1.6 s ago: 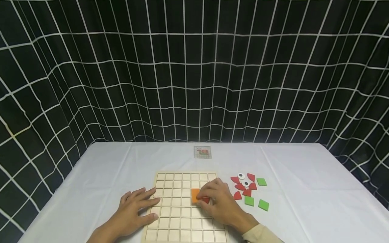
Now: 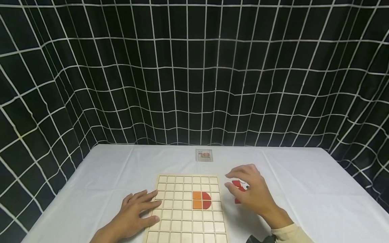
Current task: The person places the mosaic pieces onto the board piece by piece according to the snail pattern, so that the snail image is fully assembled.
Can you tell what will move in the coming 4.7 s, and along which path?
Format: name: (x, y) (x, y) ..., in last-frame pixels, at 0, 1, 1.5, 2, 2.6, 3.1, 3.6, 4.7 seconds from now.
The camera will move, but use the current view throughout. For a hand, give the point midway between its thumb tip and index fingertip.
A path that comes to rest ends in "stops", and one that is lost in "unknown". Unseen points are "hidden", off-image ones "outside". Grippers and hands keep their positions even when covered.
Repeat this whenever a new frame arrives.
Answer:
red quarter-circle tile: (237, 200) (237, 200) (238, 200) (236, 195) (229, 183) (210, 178) (191, 179) (186, 196)
right hand: (232, 176) (243, 188) (242, 192) (242, 187) (235, 178) (218, 174) (202, 174) (195, 188)

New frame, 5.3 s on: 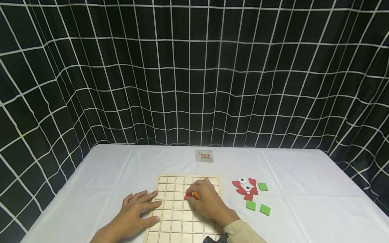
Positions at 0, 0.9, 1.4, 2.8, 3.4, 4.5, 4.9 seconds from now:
red quarter-circle tile: (249, 197) (249, 197) (249, 197) (249, 196) (245, 195) (239, 187) (228, 185)
right hand: (196, 189) (217, 165) (241, 163) (248, 187) (248, 188) (242, 182) (232, 181)

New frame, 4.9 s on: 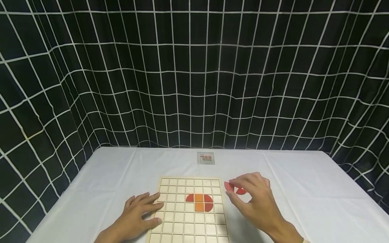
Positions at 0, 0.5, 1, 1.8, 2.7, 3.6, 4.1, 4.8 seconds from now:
red quarter-circle tile: (229, 186) (203, 186) (192, 192) (189, 205) stops
right hand: (233, 183) (210, 182) (199, 186) (197, 198) (198, 199) (225, 174) (251, 170) (265, 173)

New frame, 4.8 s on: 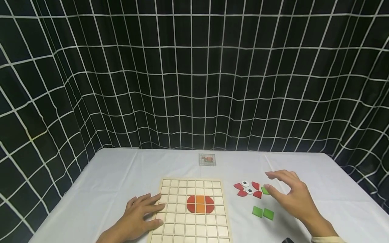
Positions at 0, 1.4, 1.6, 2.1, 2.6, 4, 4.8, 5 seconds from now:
red quarter-circle tile: (258, 194) (255, 197) (255, 197) (255, 189) (242, 191) (212, 214) (210, 219) (210, 218)
right hand: (267, 175) (255, 190) (255, 191) (254, 183) (242, 185) (216, 206) (214, 210) (214, 210)

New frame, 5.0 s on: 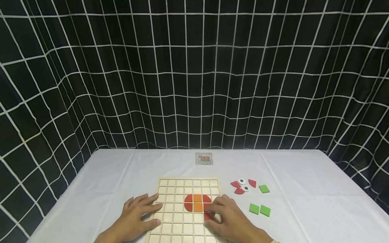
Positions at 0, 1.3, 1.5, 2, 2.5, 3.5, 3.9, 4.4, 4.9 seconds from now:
green square tile: (254, 209) (254, 209) (254, 209) (254, 209) (254, 209) (253, 202) (251, 195) (233, 192) (210, 197)
right hand: (212, 208) (250, 187) (253, 187) (256, 193) (255, 203) (255, 196) (254, 190) (238, 187) (216, 190)

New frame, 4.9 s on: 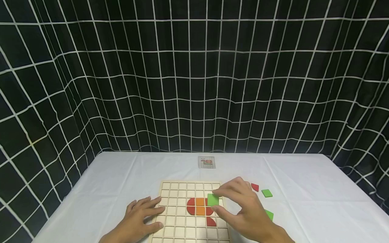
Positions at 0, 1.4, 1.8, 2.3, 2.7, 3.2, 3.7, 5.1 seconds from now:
green square tile: (213, 200) (201, 219) stops
right hand: (219, 193) (207, 210) (206, 211) (209, 206) (220, 196) (243, 187) (262, 186) (268, 206)

